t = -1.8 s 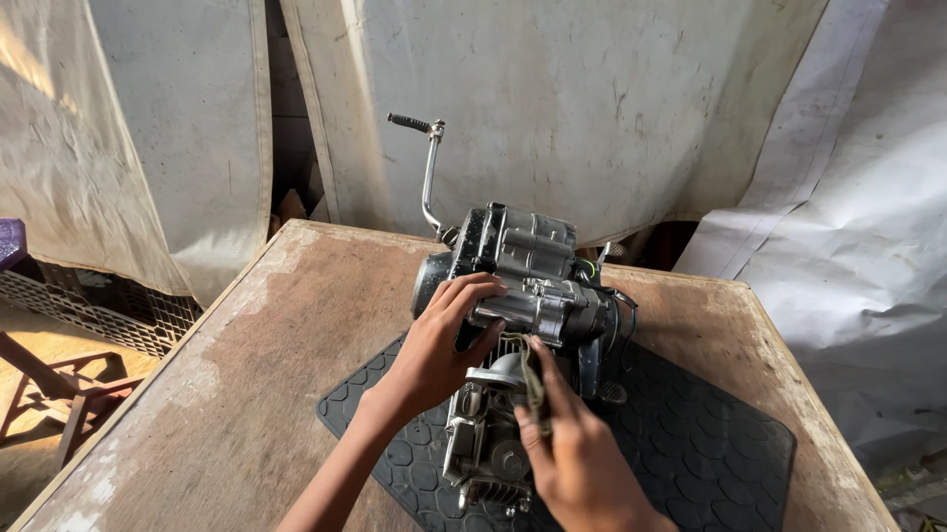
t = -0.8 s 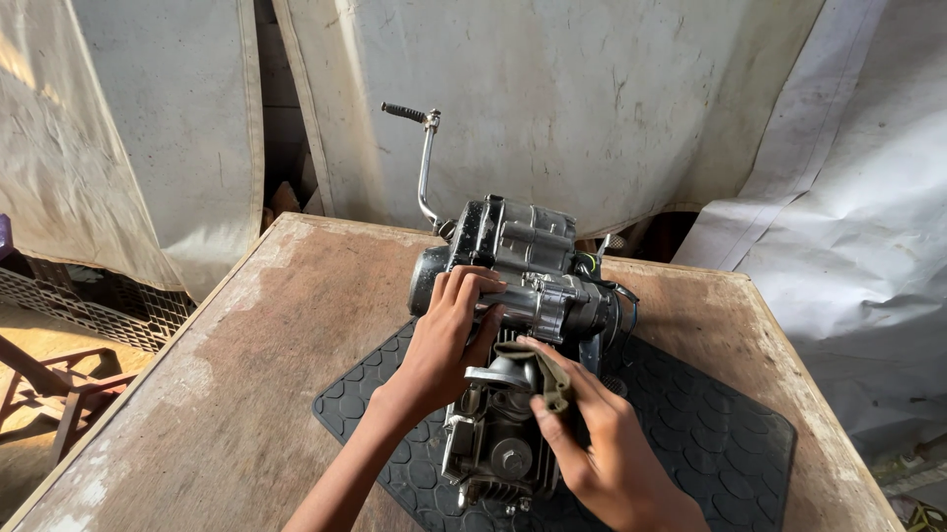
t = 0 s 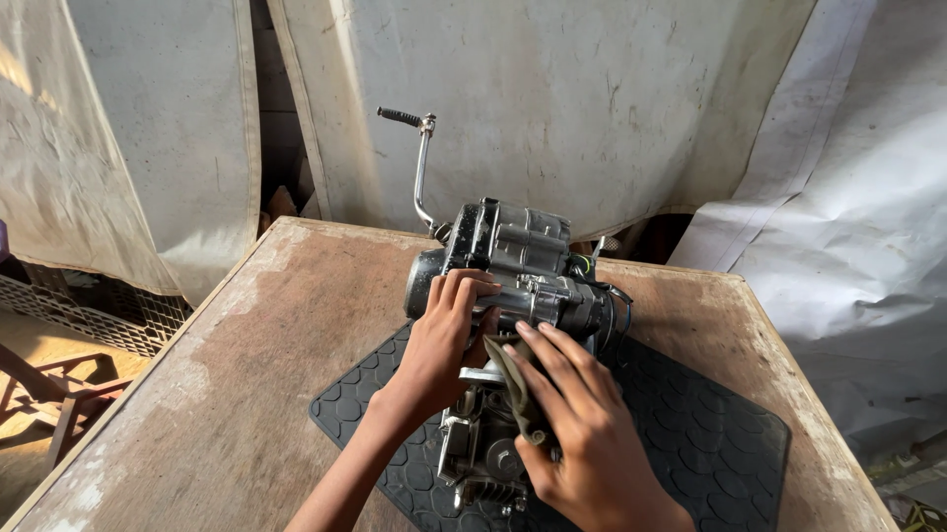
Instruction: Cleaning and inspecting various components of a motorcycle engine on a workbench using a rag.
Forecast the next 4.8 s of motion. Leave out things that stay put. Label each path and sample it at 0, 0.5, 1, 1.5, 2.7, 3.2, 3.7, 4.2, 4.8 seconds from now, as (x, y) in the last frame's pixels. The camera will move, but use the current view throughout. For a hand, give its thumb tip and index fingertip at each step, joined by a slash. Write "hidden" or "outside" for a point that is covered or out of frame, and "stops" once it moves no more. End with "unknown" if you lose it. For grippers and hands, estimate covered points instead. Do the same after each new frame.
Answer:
olive green rag: (516, 389) (530, 392) (549, 387) (552, 393) (607, 402) (568, 387) (562, 377) (570, 390) (571, 425)
right hand: (525, 438)/(510, 351) (541, 451)/(518, 367) (550, 423)/(517, 353) (550, 418)/(539, 367) (595, 417)/(572, 369) (562, 404)/(551, 385) (567, 395)/(569, 371) (577, 393)/(561, 388) (578, 393)/(560, 392)

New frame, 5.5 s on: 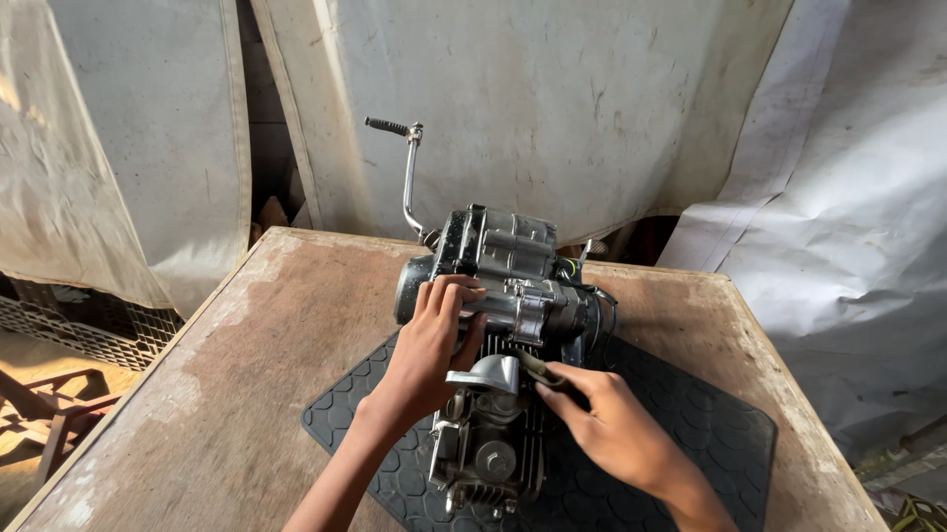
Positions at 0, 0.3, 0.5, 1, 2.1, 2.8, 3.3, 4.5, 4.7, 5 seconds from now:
olive green rag: (547, 377) (541, 376) (548, 377) (548, 378) (547, 384) (538, 386) (538, 382) (536, 388) stops
right hand: (544, 393)/(543, 367) (530, 399)/(516, 363) (550, 403)/(541, 370) (559, 400)/(556, 373) (548, 391)/(539, 382) (554, 401)/(550, 379) (548, 398)/(551, 381) (582, 405)/(540, 365) (553, 402)/(530, 369) (551, 393)/(537, 368)

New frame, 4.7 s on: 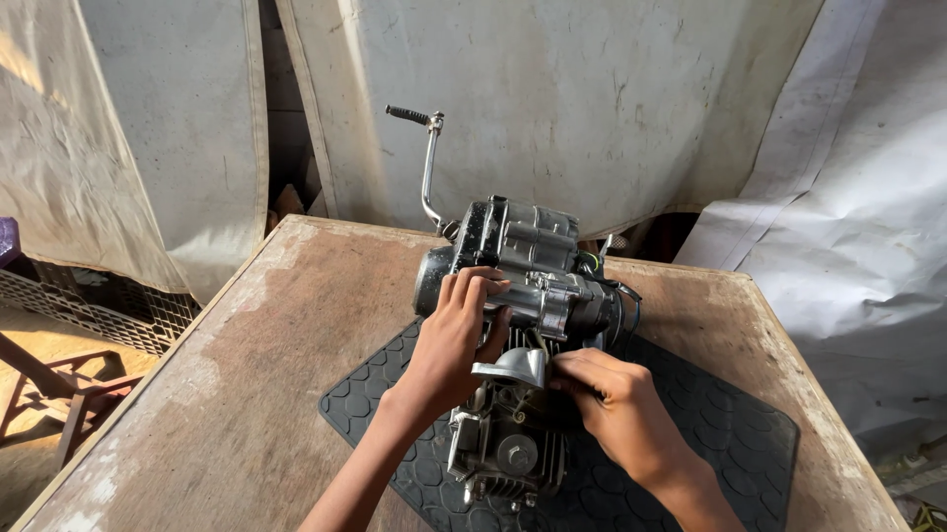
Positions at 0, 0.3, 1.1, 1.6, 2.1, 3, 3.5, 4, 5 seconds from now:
olive green rag: (556, 387) (560, 389) (549, 373) (550, 373) (566, 375) (578, 320) (572, 379) (575, 371) (590, 374)
right hand: (577, 399)/(554, 365) (574, 390)/(561, 364) (556, 407)/(539, 362) (543, 417)/(520, 361) (551, 400)/(544, 383) (586, 366)/(580, 313) (601, 396)/(581, 346) (601, 403)/(567, 364) (612, 388)/(583, 362)

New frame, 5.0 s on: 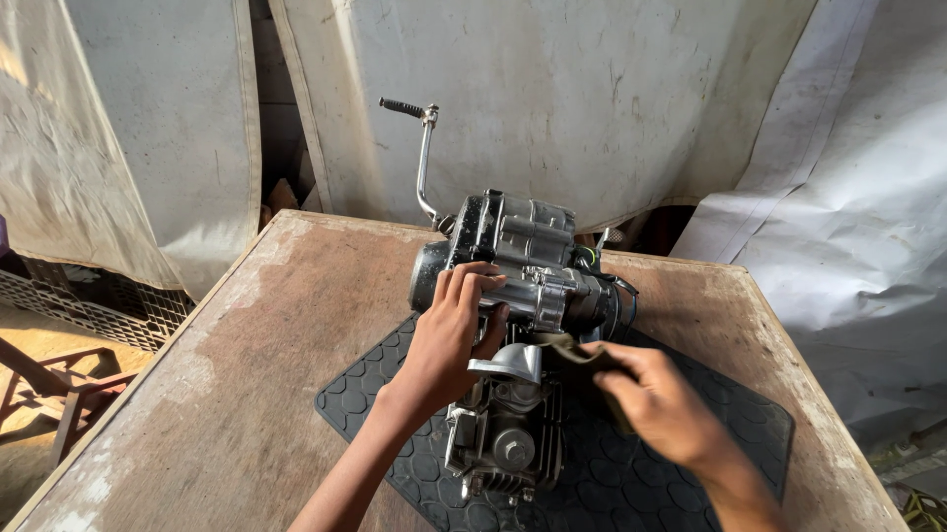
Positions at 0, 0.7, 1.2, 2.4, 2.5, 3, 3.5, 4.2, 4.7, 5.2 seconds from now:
olive green rag: (584, 369) (573, 371) (593, 373) (566, 374) (569, 373) (580, 383) (585, 383) (581, 392) (628, 351) (565, 384)
right hand: (606, 383)/(577, 357) (605, 390)/(591, 357) (623, 365)/(615, 345) (571, 379)/(563, 366) (578, 374)/(570, 360) (590, 373)/(587, 359) (600, 372)/(598, 358) (585, 374)/(578, 359) (634, 352)/(627, 326) (583, 418)/(569, 385)

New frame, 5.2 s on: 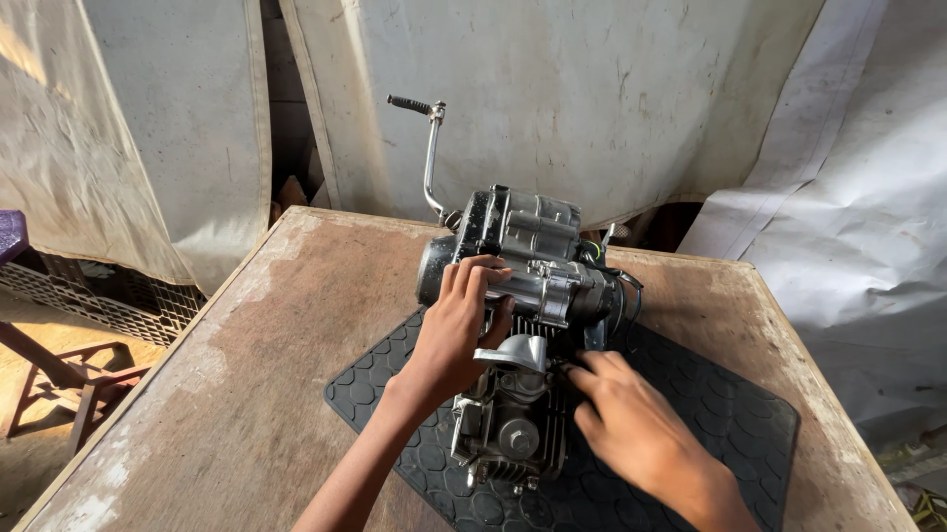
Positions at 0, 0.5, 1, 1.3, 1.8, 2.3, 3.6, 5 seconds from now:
olive green rag: (570, 375) (565, 372) (576, 397) (571, 382) (572, 373) (668, 397) (486, 323) (536, 334)
left hand: (508, 305)/(499, 271) (508, 306)/(500, 271) (508, 309)/(499, 275) (487, 311)/(494, 271) (455, 300)/(470, 279) (632, 456)/(609, 343) (460, 341)/(462, 323) (501, 410)/(526, 339)
right hand: (587, 409)/(574, 376) (579, 432)/(566, 373) (585, 436)/(556, 370) (575, 408)/(542, 376) (591, 401)/(551, 368) (720, 385)/(690, 344) (629, 354)/(604, 326) (612, 338)/(592, 284)

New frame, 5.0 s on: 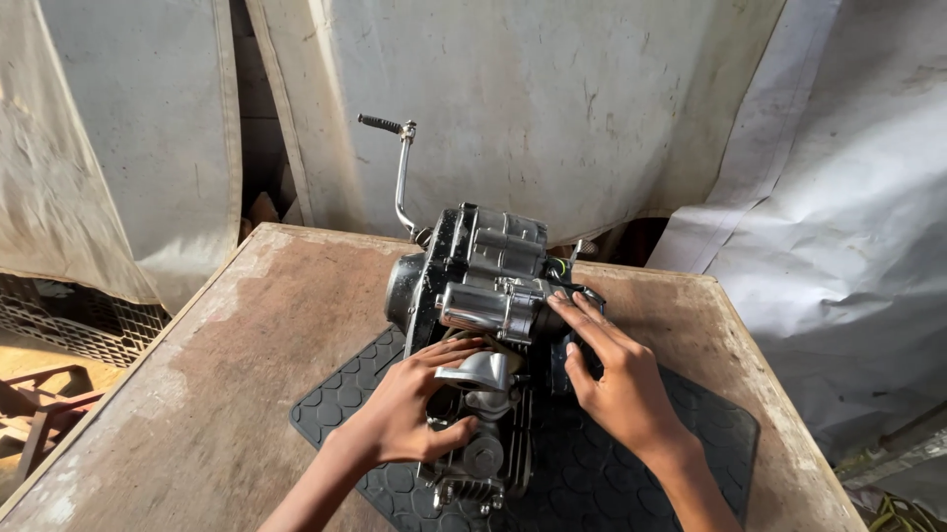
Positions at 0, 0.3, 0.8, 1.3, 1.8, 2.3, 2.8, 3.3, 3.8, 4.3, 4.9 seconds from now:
olive green rag: (500, 352) (470, 394) (466, 398) (467, 403) hidden hidden hidden hidden hidden hidden (465, 344)
left hand: (466, 431)/(492, 358) (487, 420)/(497, 374) (487, 422)/(491, 394) (497, 425)/(498, 375) (500, 413)/(487, 360) (489, 401)/(472, 362) (492, 406)/(481, 345) (483, 393)/(480, 344) (490, 423)/(490, 365) (495, 432)/(490, 345) (493, 433)/(490, 380)
right hand: (575, 353)/(552, 301) (575, 355)/(550, 302) (573, 358)/(552, 302) (574, 362)/(549, 301) (574, 363)/(551, 298) (565, 367)/(551, 297) (561, 369)/(551, 296) (560, 370)/(551, 298) stops

